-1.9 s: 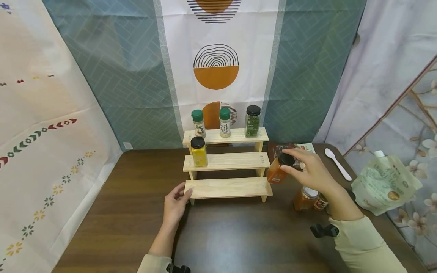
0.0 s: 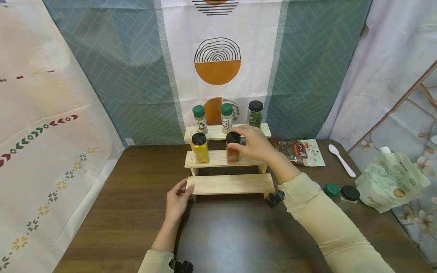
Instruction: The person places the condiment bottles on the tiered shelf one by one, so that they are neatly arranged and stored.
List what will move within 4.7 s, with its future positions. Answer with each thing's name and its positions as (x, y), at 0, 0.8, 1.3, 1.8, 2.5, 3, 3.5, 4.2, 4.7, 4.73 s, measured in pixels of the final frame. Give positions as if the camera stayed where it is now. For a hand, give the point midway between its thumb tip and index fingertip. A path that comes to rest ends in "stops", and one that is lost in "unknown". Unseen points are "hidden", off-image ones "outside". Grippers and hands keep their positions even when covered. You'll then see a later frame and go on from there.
orange-brown spice jar with silver lid: (308, 195) (308, 195) (308, 195) (308, 195) (308, 195) (308, 195) (309, 194) (304, 183) (298, 162) (297, 160)
right hand: (227, 137) (226, 137) (251, 148) (274, 162) (302, 171) (306, 184) (306, 189) (303, 176) (298, 156) (297, 154)

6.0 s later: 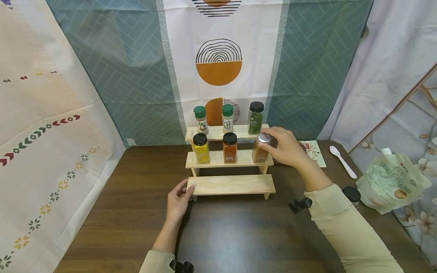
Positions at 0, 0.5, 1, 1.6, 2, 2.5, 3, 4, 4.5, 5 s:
small green-capped bottle with red label: (325, 199) (325, 199) (325, 199) (325, 199) (325, 199) (325, 199) (327, 196) (305, 180) (285, 174) (271, 174)
right hand: (258, 139) (253, 137) (266, 140) (286, 154) (301, 164) (319, 175) (323, 188) (305, 175) (283, 169) (268, 168)

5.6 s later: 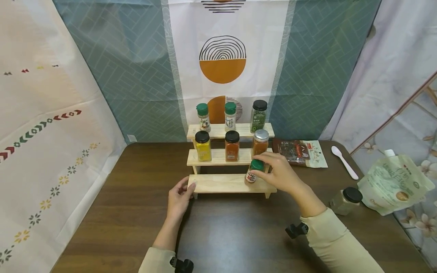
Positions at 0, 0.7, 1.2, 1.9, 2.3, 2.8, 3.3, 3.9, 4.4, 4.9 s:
small green-capped bottle with red label: (254, 171) (234, 174) (220, 176) stops
right hand: (250, 166) (228, 168) (214, 171) (230, 174) (246, 179) (263, 178) (288, 176) (322, 176) (339, 192) (338, 194)

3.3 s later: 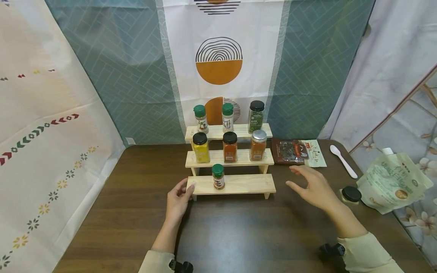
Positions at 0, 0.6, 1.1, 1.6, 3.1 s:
beige spice jar with black lid: (348, 198) (348, 198) (346, 198) (341, 198) (282, 175)
right hand: (287, 176) (321, 176) (338, 191) (337, 194) (276, 171)

